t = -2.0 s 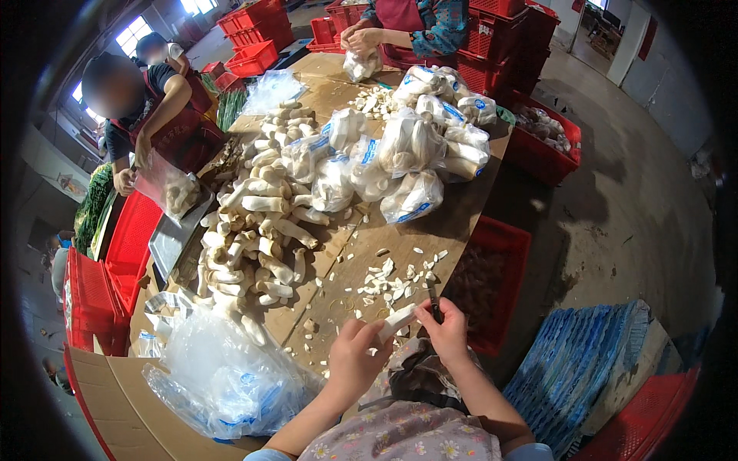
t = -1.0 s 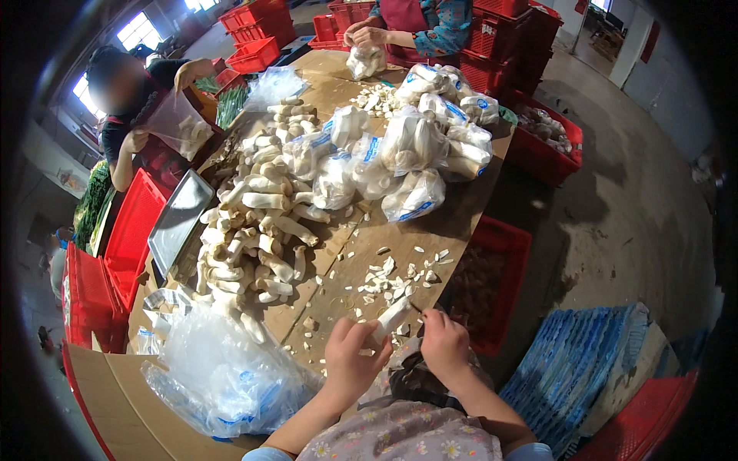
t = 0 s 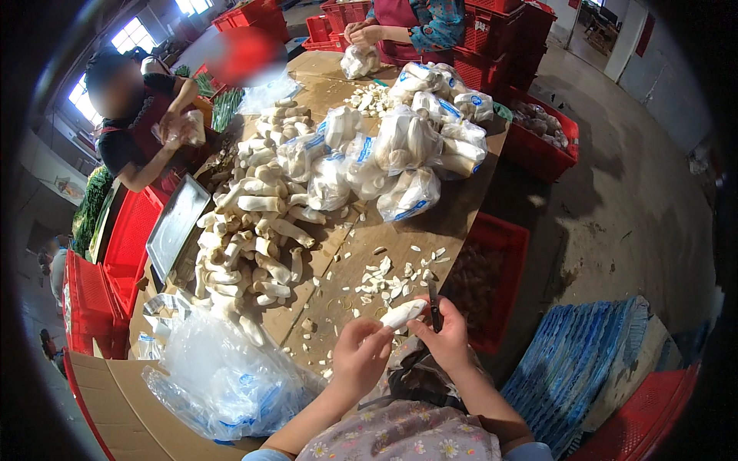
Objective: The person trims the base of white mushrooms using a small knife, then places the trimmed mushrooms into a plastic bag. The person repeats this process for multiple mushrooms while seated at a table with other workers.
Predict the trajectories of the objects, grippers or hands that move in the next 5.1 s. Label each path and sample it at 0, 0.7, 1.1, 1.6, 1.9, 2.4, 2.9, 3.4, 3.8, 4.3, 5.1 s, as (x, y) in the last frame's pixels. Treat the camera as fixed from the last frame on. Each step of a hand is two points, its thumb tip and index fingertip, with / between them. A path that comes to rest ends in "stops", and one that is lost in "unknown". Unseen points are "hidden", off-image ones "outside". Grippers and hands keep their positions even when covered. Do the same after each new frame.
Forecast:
small knife: (435, 307) (440, 298) (439, 307) (445, 316) (455, 317) (439, 313) (439, 315) (440, 318) (435, 322) hidden hidden
white king oyster mushroom: (400, 316) (280, 219) (260, 206) stops
clear plastic mushroom bag with blue print: (407, 138) (407, 138) (407, 138) (405, 134) (413, 139) (385, 222) (387, 269) (388, 306) (378, 306) (377, 305) (353, 299)
left hand: (388, 339)/(387, 331) (284, 237)/(277, 227) (356, 221)/(351, 220) (421, 143)/(392, 119) (417, 154)/(391, 128) (372, 256)/(371, 245) (388, 328)/(374, 303) (368, 296)/(372, 282) (375, 326)/(373, 321) (407, 329)/(396, 323) (394, 321)/(388, 325)
right hand: (414, 317)/(417, 302) (437, 313)/(434, 302) (435, 317)/(434, 308) (441, 323)/(441, 317) (453, 325)/(454, 317) (438, 316)/(439, 311) (420, 310)/(420, 307) (443, 322)/(439, 317) (429, 324)/(427, 317) (428, 314)/(428, 314) (431, 309)/(429, 301)

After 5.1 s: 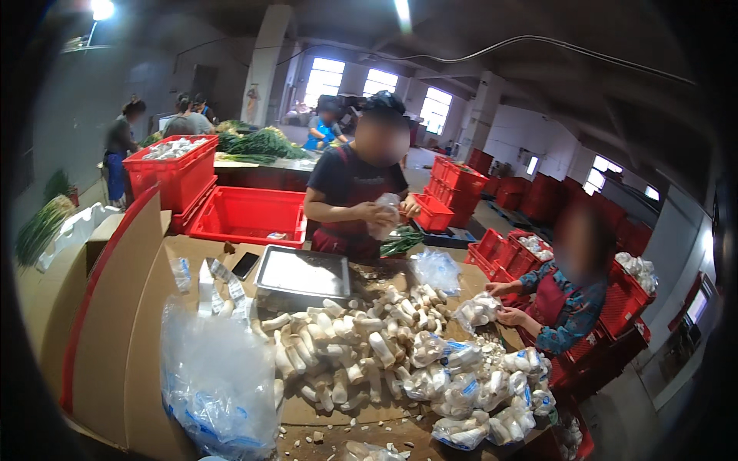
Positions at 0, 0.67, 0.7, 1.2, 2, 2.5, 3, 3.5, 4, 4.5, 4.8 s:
clear plastic mushroom bag with blue print: (371, 453) (372, 452) (372, 452) outside outside outside outside outside outside outside (362, 459)
left hand: outside outside outside outside outside outside outside outside outside outside (356, 424)/(353, 407)

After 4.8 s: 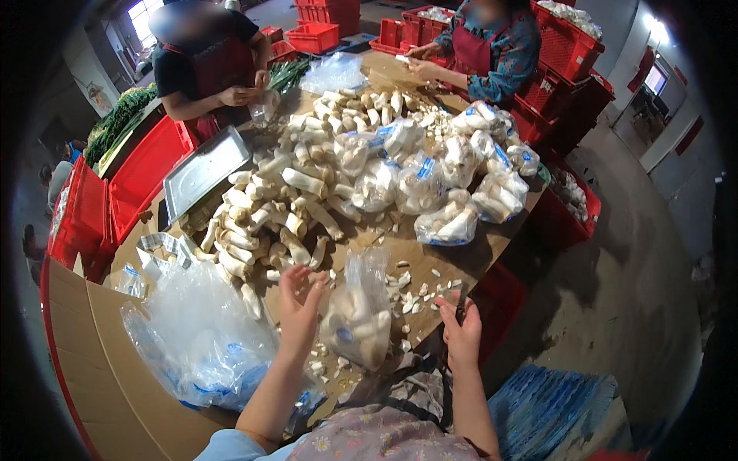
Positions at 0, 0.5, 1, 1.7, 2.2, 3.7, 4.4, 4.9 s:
small knife: (461, 302) (405, 346) (412, 315) (408, 287) (450, 278) (416, 326) (382, 340) (407, 322)
clear plastic mushroom bag with blue print: (359, 317) (361, 313) (369, 288) (353, 304) (338, 303) (195, 317) stops
thick white mushroom with brown cap: hidden hidden hidden hidden hidden (397, 331) (374, 345) (363, 352)
left hand: (318, 285)/(306, 267) (322, 317)/(325, 321) (350, 320)/(339, 317) (303, 292)/(304, 298) (240, 269)/(251, 273) (383, 349)/(373, 334) (363, 326)/(390, 343) (354, 333)/(383, 356)
right hand: (444, 309)/(452, 297) (389, 352)/(392, 352) (400, 321)/(407, 321) (393, 297)/(399, 303) (432, 282)/(425, 283) (397, 337)/(400, 333) (399, 350)/(402, 350) (412, 335)/(412, 333)

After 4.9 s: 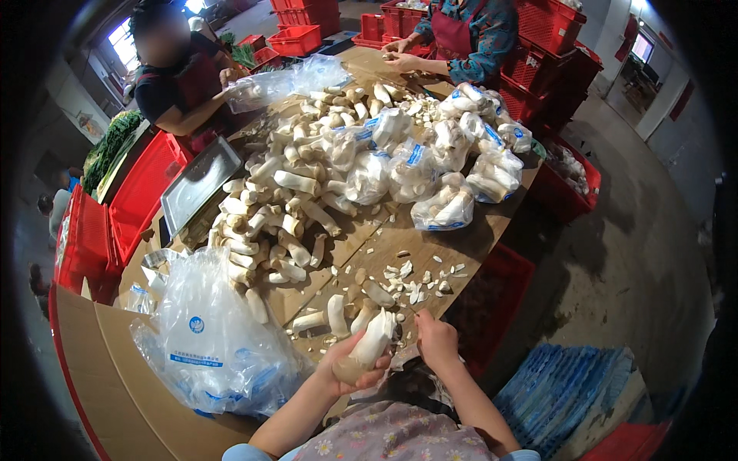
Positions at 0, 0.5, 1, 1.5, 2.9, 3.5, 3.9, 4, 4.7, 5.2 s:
small knife: (413, 311) (409, 322) (400, 322) (417, 315) (467, 302) (444, 309) (441, 311) (437, 312) (426, 316) (434, 314)
thick white mushroom with brown cap: (369, 345) (369, 342) (379, 348) (392, 330) (304, 138) hidden hidden hidden hidden hidden
curved white mushroom: (337, 316) (337, 316) (337, 316) (337, 316) (337, 316) (337, 316) (327, 306) (329, 303) (362, 271) hidden
left hand: (358, 326)/(389, 346) (360, 326)/(387, 344) (375, 338)/(392, 350) (395, 359)/(386, 329) (322, 169)/(332, 173) (336, 277)/(332, 272) (333, 310)/(329, 285) (331, 312)/(331, 286) (351, 256)/(364, 258) (337, 219)/(337, 213)
right hand: (418, 323)/(419, 322) (415, 330)/(417, 329) (415, 332)/(416, 331) (403, 325)/(403, 315) (458, 308)/(454, 307) (434, 321)/(431, 319) (431, 323)/(427, 321) (427, 324)/(423, 321) (417, 329)/(413, 328) (424, 327)/(419, 325)

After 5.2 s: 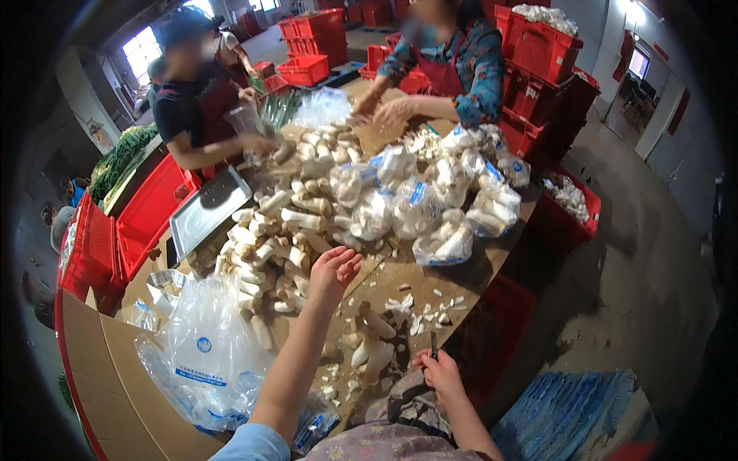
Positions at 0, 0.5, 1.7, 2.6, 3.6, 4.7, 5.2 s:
small knife: (434, 345) (425, 346) hidden hidden (423, 347) (417, 347) (444, 342)
small white mushroom: (379, 325) (377, 323) (408, 356) hidden hidden hidden hidden
slender white mushroom: (362, 350) (362, 350) (362, 350) (368, 345) (413, 337) (416, 342) (401, 321)
left hand: (342, 253)/(342, 247) (374, 313)/(360, 307) (409, 370)/(414, 352) (369, 328)/(376, 313) (406, 354)/(398, 335) (399, 348)/(404, 361) (387, 324)/(392, 337)
right hand: (423, 356)/(419, 355) (417, 357)/(414, 358) (408, 367)/(415, 349) (467, 365)/(482, 345) (434, 360)/(436, 354) (434, 358)/(434, 358) (447, 353)/(452, 358)

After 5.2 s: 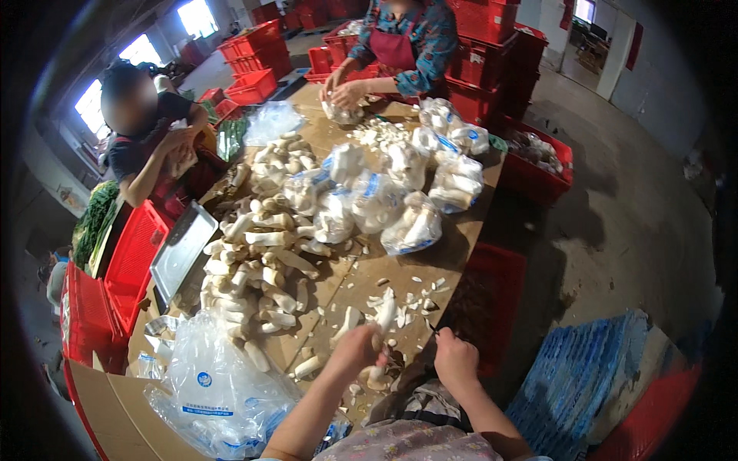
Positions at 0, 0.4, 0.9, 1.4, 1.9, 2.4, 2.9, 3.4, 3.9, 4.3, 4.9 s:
small knife: (432, 328) (441, 330) (435, 334) (420, 345) (403, 331) (396, 330) (410, 307) hidden hidden hidden (442, 320)
white king oyster mushroom: (347, 325) (347, 325) (347, 325) (367, 318) (396, 337) (381, 341) (387, 334) hidden hidden hidden hidden
white mushroom with tan cap: (377, 363) (377, 363) (377, 363) (377, 363) hidden hidden hidden hidden hidden hidden (415, 348)
left hand: (369, 323)/(378, 334) (282, 241)/(286, 239) (337, 317)/(335, 312) (359, 323)/(367, 325) (390, 343)/(397, 339) (372, 345)/(378, 342) (381, 344)/(383, 338) (378, 347)/(388, 340) (391, 349)/(397, 349) (392, 348)/(400, 350) (410, 359)/(421, 348)
right hand: (438, 339)/(445, 342) (443, 337)/(449, 343) (437, 343)/(445, 347) (426, 348)/(431, 348) (422, 342)/(422, 339) (409, 339)/(409, 338) (402, 323)/(399, 319) (383, 322)/(384, 308) (386, 330)/(392, 320) (393, 329)/(390, 328) (435, 329)/(428, 326)

